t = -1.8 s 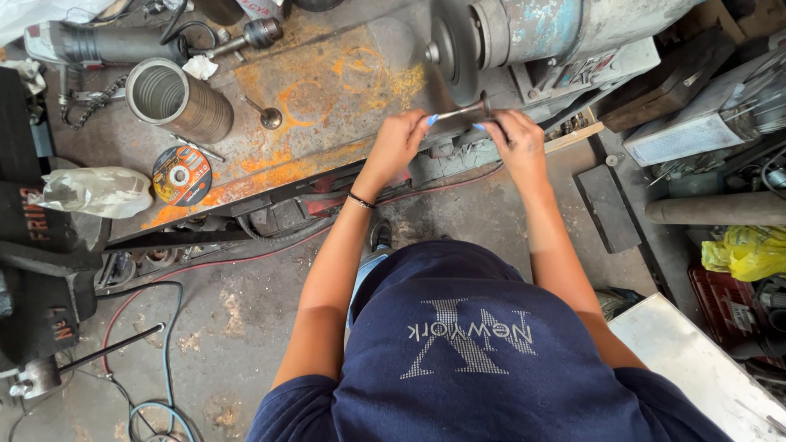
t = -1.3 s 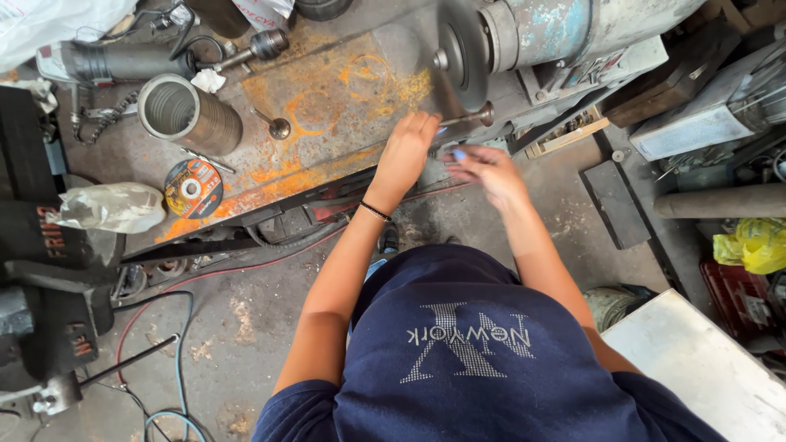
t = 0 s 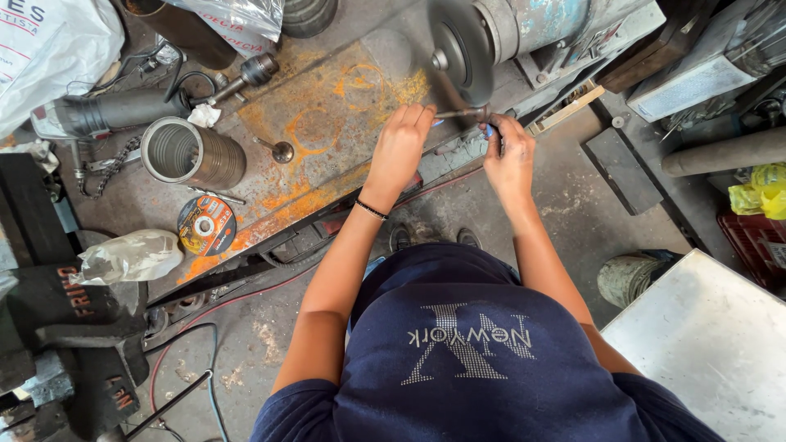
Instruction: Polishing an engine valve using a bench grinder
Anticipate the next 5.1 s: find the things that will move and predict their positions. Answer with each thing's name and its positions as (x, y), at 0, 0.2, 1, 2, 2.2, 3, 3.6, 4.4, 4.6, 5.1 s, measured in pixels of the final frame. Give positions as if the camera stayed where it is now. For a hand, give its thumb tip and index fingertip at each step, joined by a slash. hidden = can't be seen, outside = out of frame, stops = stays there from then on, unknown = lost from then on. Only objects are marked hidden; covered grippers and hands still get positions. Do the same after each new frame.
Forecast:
metal engine valve: (465, 114) (467, 120) (486, 166) (315, 124) (309, 131) (320, 131) stops
metal engine valve: (275, 149) (275, 149) (275, 149) (275, 144) (284, 151) (500, 150) (501, 127) (492, 123) stops
left hand: (435, 122)/(432, 110) (434, 129)/(435, 122) (458, 164)/(453, 183) (286, 149)/(270, 140) (282, 153)/(279, 144) (488, 175)/(489, 153) (507, 131)/(512, 124) (499, 136)/(505, 127) stops
right hand: (492, 124)/(486, 120) (495, 140)/(491, 132) (500, 185)/(500, 155) (307, 133)/(314, 129) (316, 130)/(313, 116) (504, 169)/(496, 157) (504, 142)/(494, 139) (499, 139)/(486, 140) (496, 143)/(483, 144) (494, 140)/(481, 144)

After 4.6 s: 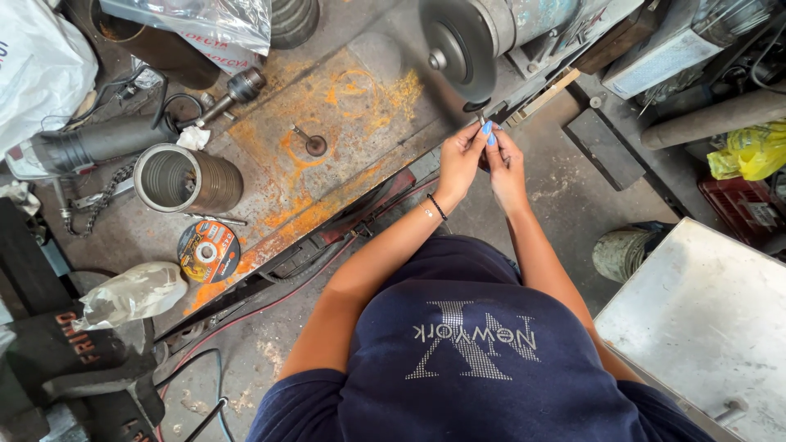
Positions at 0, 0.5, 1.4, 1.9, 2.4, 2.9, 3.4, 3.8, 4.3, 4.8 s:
metal engine valve: (480, 115) (479, 115) (495, 101) (481, 114) (463, 118) (480, 136) (479, 115) stops
left hand: (488, 127)/(491, 119) (486, 126)/(492, 120) (503, 114)/(507, 107) (490, 125)/(495, 120) (471, 129)/(475, 121) (477, 146)/(479, 136) (480, 130)/(481, 127) stops
right hand: (488, 134)/(475, 136) (485, 131)/(473, 136) (497, 133)/(487, 136) (490, 133)/(478, 132) (474, 137)/(462, 140) (468, 156)/(462, 141) (472, 143)/(463, 135) stops

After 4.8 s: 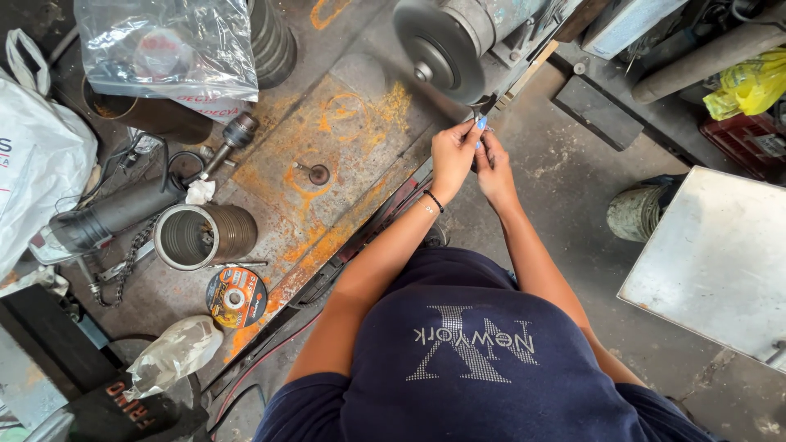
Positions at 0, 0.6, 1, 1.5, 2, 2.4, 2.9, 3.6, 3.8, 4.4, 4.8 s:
right hand: (474, 139)/(465, 138) (463, 143)/(457, 140) (469, 145)/(462, 140) (471, 146)/(464, 137) (462, 148)/(454, 141) (463, 145)/(457, 142) (472, 145)/(466, 140) (468, 144)/(462, 144) (468, 143)/(463, 144) (466, 140)/(457, 139) (458, 149)/(452, 145)

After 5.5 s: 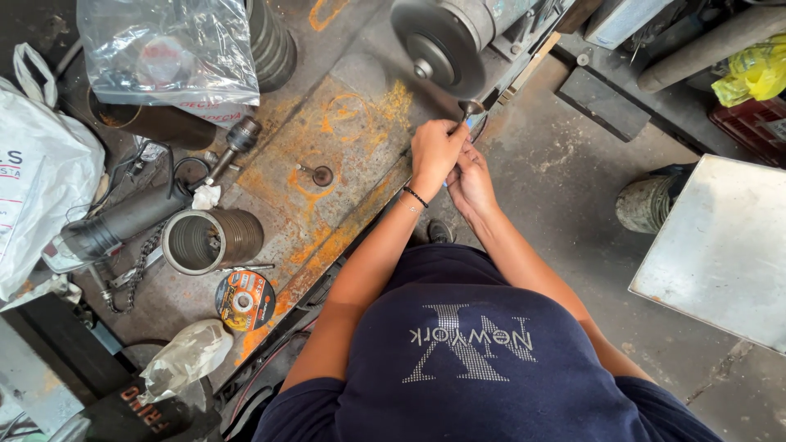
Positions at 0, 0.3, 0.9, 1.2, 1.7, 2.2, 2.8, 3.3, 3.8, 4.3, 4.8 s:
metal engine valve: (467, 115) (466, 117) (467, 117) (451, 121) (474, 115) (468, 112) (467, 113) (472, 117) (466, 112) stops
left hand: (467, 125)/(466, 131) (465, 131)/(459, 138) (461, 129)/(453, 143) (448, 134)/(440, 148) (466, 127)/(455, 139) (465, 120)/(453, 135) (462, 123)/(454, 133) (465, 132)/(453, 134) (460, 125)/(455, 129) (460, 128)/(455, 136) (464, 122)/(456, 130)
right hand: (452, 150)/(448, 144) (452, 155)/(446, 146) (443, 155)/(438, 147) (432, 159)/(429, 151) (444, 155)/(442, 147) (441, 148)/(441, 141) (437, 151)/(439, 143) stops

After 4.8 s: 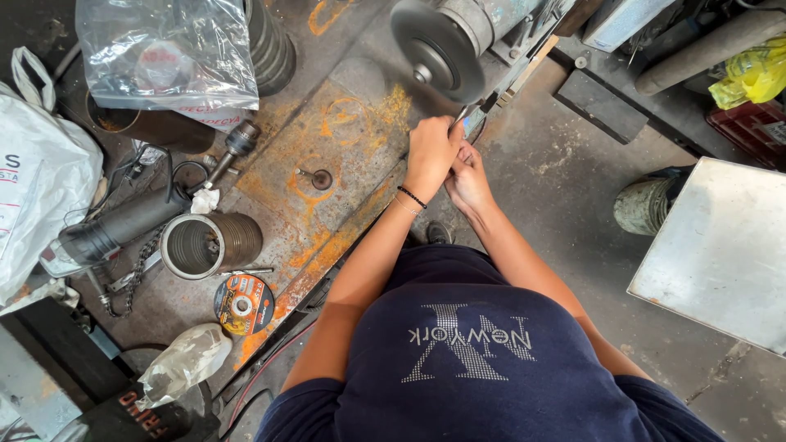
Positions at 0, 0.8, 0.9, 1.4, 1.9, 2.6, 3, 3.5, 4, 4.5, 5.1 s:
metal engine valve: (464, 113) (462, 112) (463, 113) (470, 116) (467, 119) (465, 112) (462, 111) (464, 111) (464, 119) (465, 119) (475, 131)
left hand: (462, 123)/(454, 132) (460, 122)/(457, 136) (461, 122)/(459, 136) (461, 128)/(454, 133) (454, 130)/(446, 140) (454, 122)/(445, 136) (455, 120)/(449, 136) (455, 122)/(454, 135) (449, 132)/(448, 148) (454, 132)/(453, 140) (462, 145)/(455, 140)
right hand: (437, 151)/(439, 149) (431, 146)/(437, 153) (432, 148)/(436, 149) (436, 156)/(440, 148) (431, 154)/(434, 148) (426, 146)/(432, 145) (421, 141)/(428, 139) (423, 143)/(429, 140) (422, 156)/(425, 153) (425, 153)/(429, 150) (494, 163)/(508, 112)

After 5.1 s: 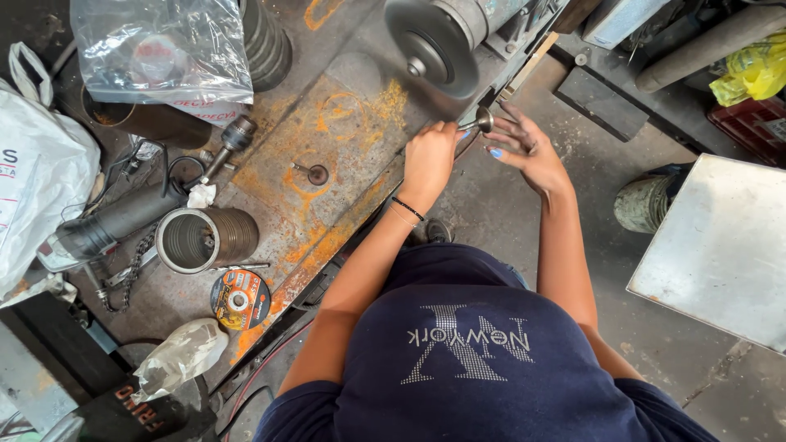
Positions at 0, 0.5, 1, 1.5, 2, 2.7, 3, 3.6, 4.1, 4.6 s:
metal engine valve: (474, 123) (466, 115) (459, 113) (469, 116) (464, 110) (462, 105) stops
left hand: (461, 137)/(454, 132) (445, 133)/(449, 126) (435, 127)/(442, 126) (445, 129)/(450, 127) (444, 128)/(435, 129) (443, 122)/(435, 121) (443, 122)/(436, 121) (444, 123)/(439, 118) (442, 122)/(440, 126) (447, 120)/(447, 129)
right hand: (493, 155)/(507, 103) (482, 123)/(488, 94) (476, 115)/(488, 103) (477, 136)/(484, 90) (477, 123)/(480, 102) (480, 110)/(480, 109) (481, 109)/(480, 108) (482, 107)/(483, 106) (483, 109)/(483, 106) (486, 102)/(487, 100)

